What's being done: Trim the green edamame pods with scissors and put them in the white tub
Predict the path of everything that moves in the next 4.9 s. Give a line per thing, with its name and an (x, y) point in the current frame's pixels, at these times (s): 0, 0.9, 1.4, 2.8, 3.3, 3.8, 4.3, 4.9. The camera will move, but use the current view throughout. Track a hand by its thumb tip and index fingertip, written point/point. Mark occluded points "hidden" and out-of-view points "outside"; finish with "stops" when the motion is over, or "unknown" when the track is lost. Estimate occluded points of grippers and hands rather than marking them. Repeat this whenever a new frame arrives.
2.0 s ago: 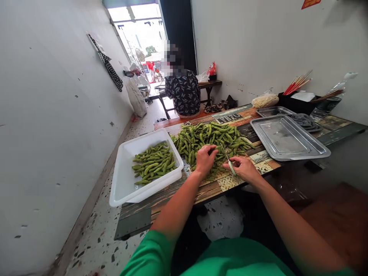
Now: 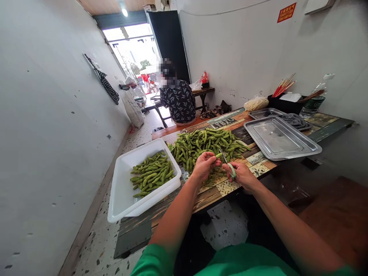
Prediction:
handful of green edamame pods: (215, 157) (208, 159) (213, 161) (209, 156) (210, 158) (206, 157) (209, 156) (213, 161)
left hand: (218, 156)/(214, 156) (211, 158)/(213, 157) (217, 160)/(217, 158) (218, 154)/(210, 158) (221, 158)/(212, 160) (211, 158)/(212, 155) (212, 157)/(214, 152) (218, 160)/(220, 157)

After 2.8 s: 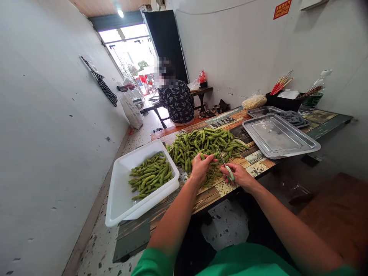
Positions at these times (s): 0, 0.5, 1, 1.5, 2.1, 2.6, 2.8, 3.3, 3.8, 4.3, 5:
left hand: (215, 154)/(208, 158) (218, 158)/(210, 161) (209, 158)/(210, 155) (210, 157)/(212, 152) (216, 160)/(218, 157) (208, 151)/(205, 150) (206, 149)/(201, 152) (211, 151)/(208, 155) (202, 155)/(202, 149) (209, 154)/(210, 151) (216, 158)/(214, 160)
right hand: (218, 170)/(221, 170) (218, 170)/(221, 171) (222, 165)/(225, 170) (219, 171)/(221, 171) (217, 171)/(220, 171) (219, 171)/(220, 170) (218, 171)/(222, 173) (219, 169)/(225, 176) (222, 168)/(225, 172) (217, 172)/(220, 171) (218, 172)/(224, 176)

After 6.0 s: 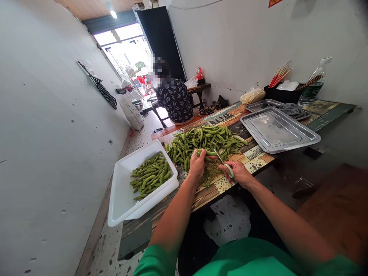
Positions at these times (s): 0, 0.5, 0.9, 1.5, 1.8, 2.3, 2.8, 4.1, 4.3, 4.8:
handful of green edamame pods: (202, 153) (203, 155) (205, 153) (204, 153) (208, 157) (212, 156) (211, 156) (206, 156) (207, 156) (167, 151)
left hand: (206, 148)/(204, 152) (206, 154)/(205, 153) (206, 155)/(206, 153) (210, 152)/(209, 152) (210, 155)/(210, 155) (213, 158)/(213, 158) (214, 156)/(213, 155) (214, 152)/(209, 155) (215, 153)/(211, 156) (168, 143)/(166, 143)
right hand: (217, 166)/(225, 172) (218, 164)/(223, 169) (215, 167)/(221, 171) (214, 169)/(219, 169) (214, 168)/(219, 168) (215, 166)/(217, 168) (217, 166)/(222, 170) (215, 166)/(218, 168) (216, 165)/(220, 170) (218, 164)/(223, 170)

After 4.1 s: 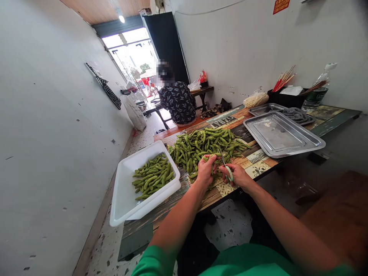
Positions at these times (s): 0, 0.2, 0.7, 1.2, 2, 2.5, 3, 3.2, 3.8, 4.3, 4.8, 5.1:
handful of green edamame pods: (209, 158) (210, 158) (171, 152) hidden hidden hidden hidden hidden hidden hidden hidden hidden
few green edamame pods: hidden hidden hidden hidden (211, 154) (217, 157) (218, 157) (215, 155) (216, 157) (201, 151) (205, 149) (214, 155)
left hand: (217, 154)/(212, 158) (218, 155)/(214, 158) (173, 144)/(171, 144) (202, 155)/(206, 154) (212, 153)/(213, 153) (219, 157)/(220, 158) (219, 156)/(218, 157) (215, 151)/(211, 153) (217, 153)/(212, 155) (201, 154)/(201, 149) (207, 150)/(208, 148) (215, 155)/(218, 160)

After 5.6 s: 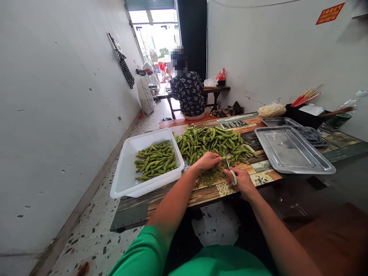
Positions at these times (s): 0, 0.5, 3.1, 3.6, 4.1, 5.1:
left hand: (226, 158)/(220, 166) (222, 149)/(217, 153) unknown

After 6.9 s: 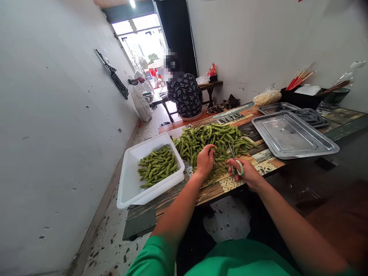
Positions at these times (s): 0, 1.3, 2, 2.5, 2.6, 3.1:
scissors with pale green handles: (235, 160) (228, 161) (225, 161) (235, 157) (237, 157) (232, 162)
few green edamame pods: (212, 150) (215, 154) (211, 153) (208, 151) (220, 160) (211, 152)
left hand: (213, 150)/(216, 147) (220, 152)/(218, 154) (217, 150)/(215, 153) (213, 152)/(214, 150) (221, 160)/(222, 158) (216, 147)/(219, 149)
right hand: (229, 159)/(230, 165) (220, 165)/(225, 168) (218, 161)/(221, 168) (232, 155)/(229, 161) (233, 156)/(230, 161) (226, 163)/(226, 166)

